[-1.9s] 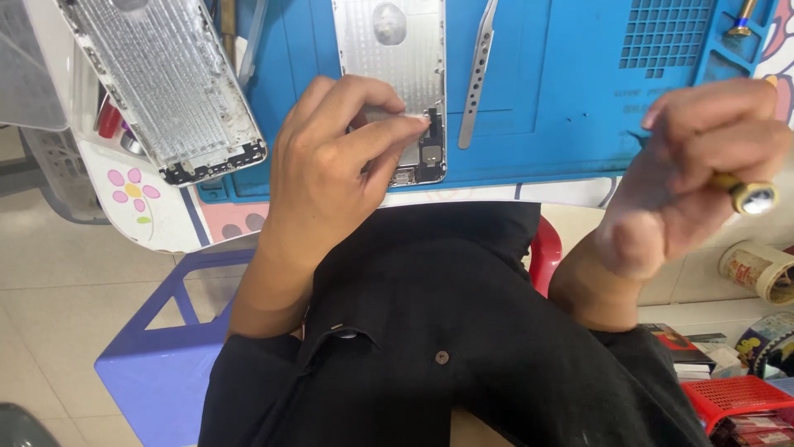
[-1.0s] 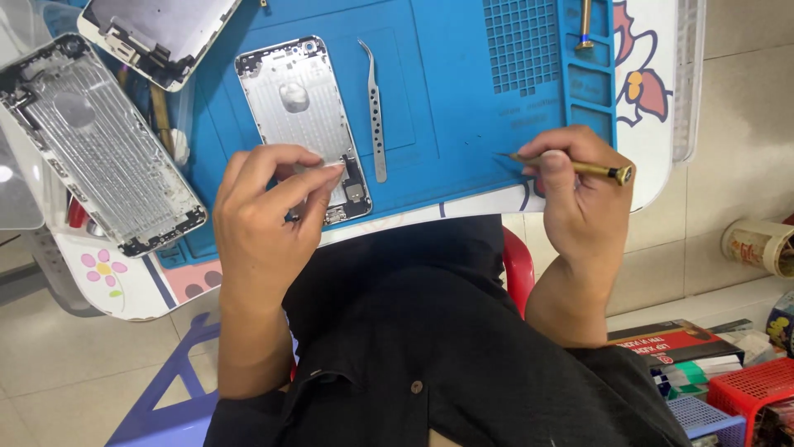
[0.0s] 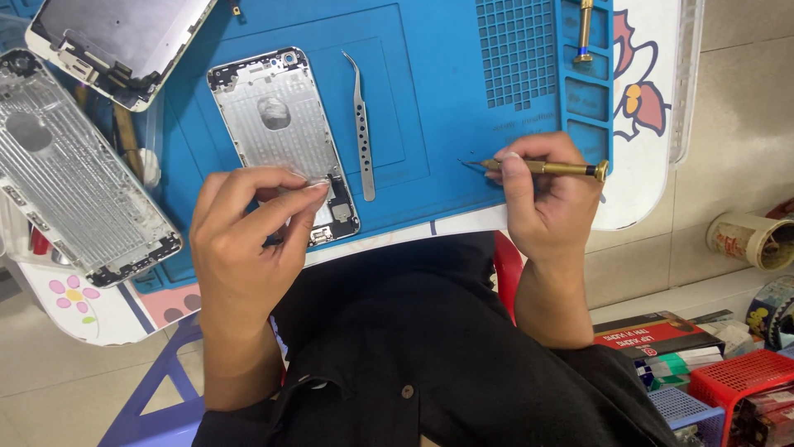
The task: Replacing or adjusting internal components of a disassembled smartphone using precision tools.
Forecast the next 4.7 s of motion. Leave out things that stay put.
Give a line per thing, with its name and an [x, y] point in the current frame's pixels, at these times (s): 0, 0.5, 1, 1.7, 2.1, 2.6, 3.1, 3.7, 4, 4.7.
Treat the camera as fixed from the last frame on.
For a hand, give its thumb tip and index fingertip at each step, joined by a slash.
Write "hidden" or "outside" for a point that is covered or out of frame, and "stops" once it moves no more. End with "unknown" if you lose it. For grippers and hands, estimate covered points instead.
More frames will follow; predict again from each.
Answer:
gold precision screwdriver with black collar: [540, 168] [538, 166] [479, 203] [466, 214] [468, 214] [465, 198] [433, 167] [419, 177] [413, 178] [423, 171]
right hand: [510, 153]/[512, 152] [508, 152]/[510, 153] [437, 198]/[442, 182] [429, 203]/[431, 202] [430, 203]/[432, 202] [422, 191]/[423, 190] [388, 168]/[392, 164] [373, 170]/[378, 174] [368, 171]/[370, 167] [377, 157]/[386, 172]

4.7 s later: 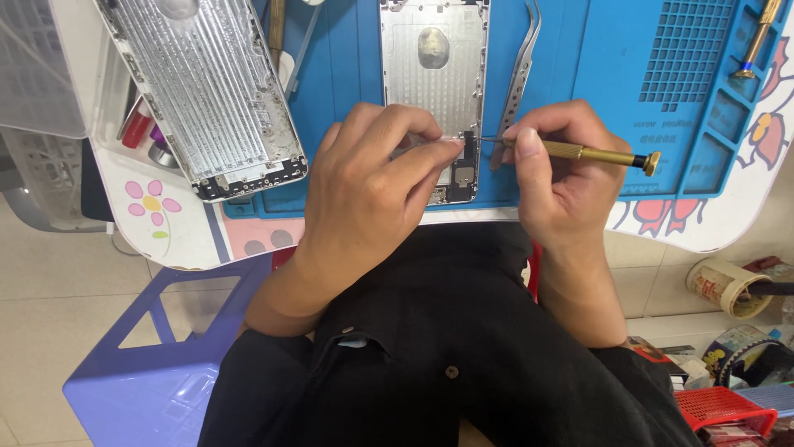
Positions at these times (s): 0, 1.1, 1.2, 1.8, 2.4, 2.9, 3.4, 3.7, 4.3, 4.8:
gold precision screwdriver with black collar: [574, 151] [572, 163] [571, 163] [565, 169] [565, 171] [562, 166] [537, 138] [527, 137] [515, 129] [512, 128]
left hand: [451, 154]/[454, 147] [453, 153]/[458, 143] [454, 152]/[460, 142] [450, 155]/[459, 143] [452, 154]/[461, 142] [453, 153]/[462, 140] [454, 155]/[460, 142] [451, 153]/[459, 137] stops
right hand: [526, 125]/[523, 144] [519, 135]/[522, 133] [516, 137]/[517, 134] [513, 148]/[515, 139] [515, 152]/[516, 141] [511, 148]/[511, 140] [491, 142]/[504, 134] [493, 144]/[490, 121] [492, 143]/[530, 94] [514, 139]/[542, 134]

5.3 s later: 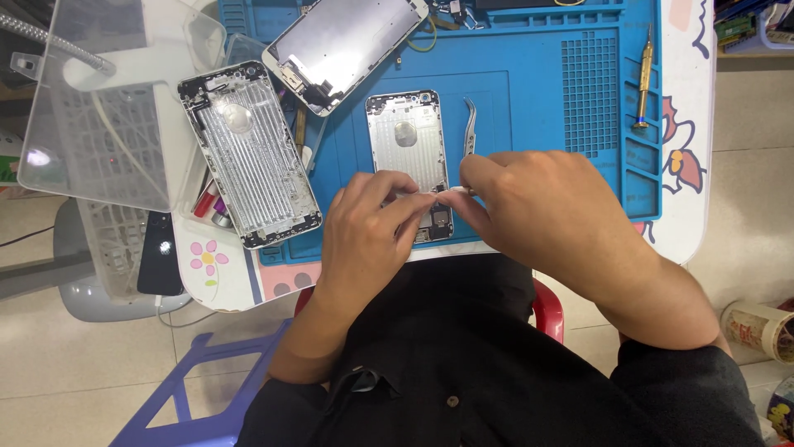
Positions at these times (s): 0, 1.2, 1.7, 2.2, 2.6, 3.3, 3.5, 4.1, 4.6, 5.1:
gold precision screwdriver with black collar: [462, 190] [448, 184] [453, 187] [458, 190] [475, 193] [599, 215] [606, 215] [598, 219] [546, 219] [512, 208]
left hand: [425, 209]/[429, 197] [422, 205]/[425, 189] [422, 205]/[424, 191] [422, 206]/[425, 194] [421, 212]/[427, 196] [424, 207]/[427, 197] [423, 205]/[428, 195] [424, 208]/[423, 196] [419, 231]/[422, 203] [440, 232]/[430, 217]
right hand: [450, 197]/[489, 194] [434, 203]/[458, 188] [457, 202]/[457, 198] [444, 193]/[453, 188] [457, 204]/[476, 185] [588, 207]/[598, 201] [598, 206]/[613, 200] [588, 207]/[602, 213] [547, 213]/[541, 210] [520, 203]/[511, 198]

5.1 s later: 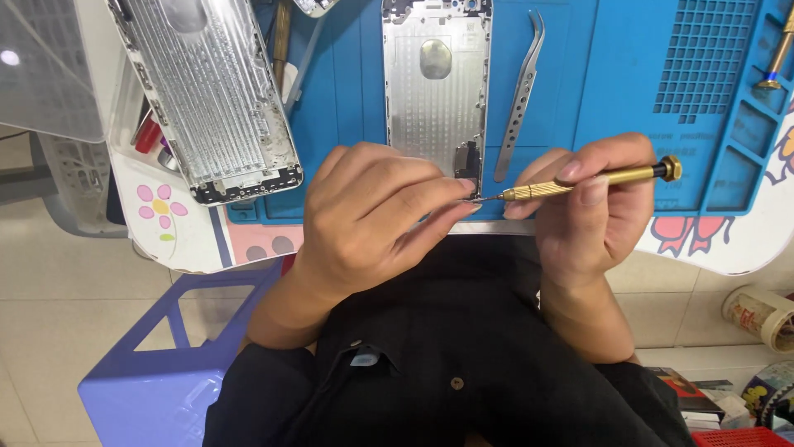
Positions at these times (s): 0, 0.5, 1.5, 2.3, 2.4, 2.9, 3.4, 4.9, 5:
gold precision screwdriver with black collar: [581, 184] [573, 189] [573, 194] [563, 194] [562, 195] [565, 194] [568, 193] [552, 163] [552, 165]
left hand: [475, 206]/[464, 186] [468, 203]/[455, 191] [465, 206]/[453, 196] [464, 203]/[450, 196] [465, 201]/[449, 197] [466, 204]/[448, 197] [465, 203]/[451, 183] [432, 177]/[463, 157] [430, 177]/[461, 159]
right hand: [596, 179]/[580, 169] [583, 183]/[567, 181] [580, 193]/[564, 188] [564, 189]/[554, 185] [564, 191]/[553, 183] [565, 192]/[558, 180] [575, 191]/[564, 181] [530, 171]/[535, 155] [532, 173]/[537, 149]

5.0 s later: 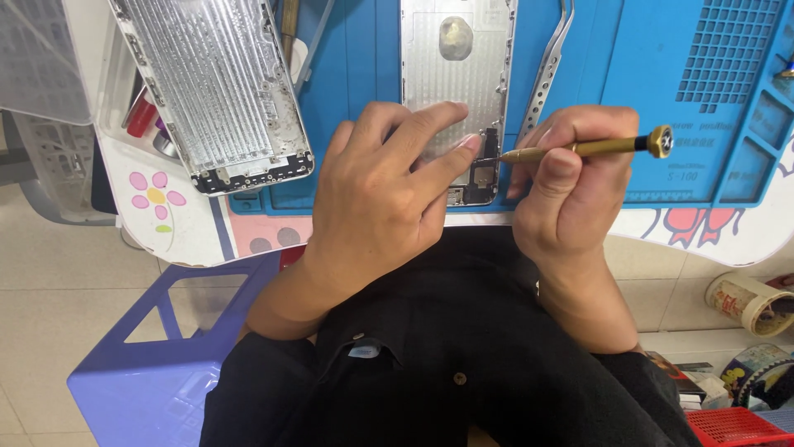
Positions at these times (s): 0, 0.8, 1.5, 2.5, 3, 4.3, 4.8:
gold precision screwdriver with black collar: [578, 149] [564, 156] [531, 156] [523, 158] [519, 159] hidden hidden
left hand: [440, 161]/[475, 142] [443, 160]/[477, 138] [466, 184]/[480, 144] [474, 184]/[478, 147] [475, 185]/[482, 138] [461, 156]/[476, 89] [464, 157]/[476, 91]
right hand: [559, 157]/[559, 132] [535, 160]/[545, 139] [488, 171]/[515, 137] [513, 184]/[528, 160] [515, 182]/[508, 111] [508, 176]/[499, 166] [505, 180]/[503, 163]

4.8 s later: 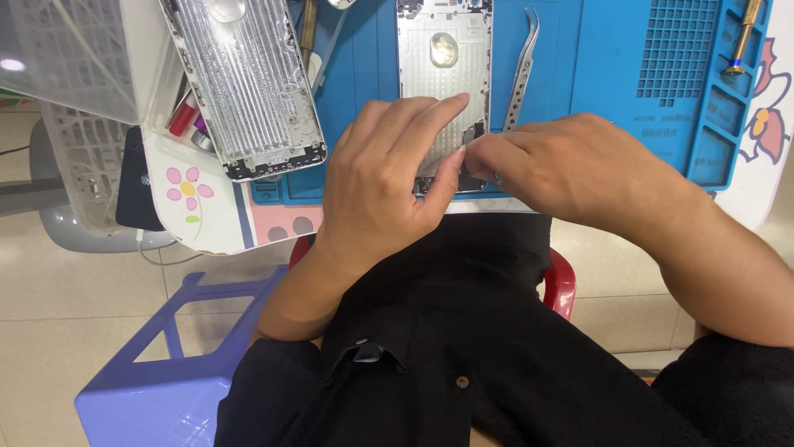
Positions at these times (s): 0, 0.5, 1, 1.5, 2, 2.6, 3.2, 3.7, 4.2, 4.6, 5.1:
gold precision screwdriver with black collar: hidden [606, 121] [649, 138] [673, 157] [652, 141] [646, 146] [621, 155] [571, 156] [568, 160] stops
left hand: [455, 154]/[461, 98] [459, 150]/[465, 99] [453, 150]/[466, 103] [451, 145]/[462, 97] [449, 143]/[459, 102] [453, 147]/[463, 106] [469, 168]/[480, 120] [483, 171]/[474, 141] [476, 164]/[472, 146] [474, 163]/[468, 155] [480, 169]/[468, 158]
right hand: [491, 175]/[488, 161] [576, 115]/[591, 104] [634, 117]/[627, 97] [745, 194]/[645, 124] [641, 113]/[617, 120] [642, 120]/[613, 133] [591, 149]/[591, 141] [536, 155]/[533, 149] [533, 159]/[532, 153] stops

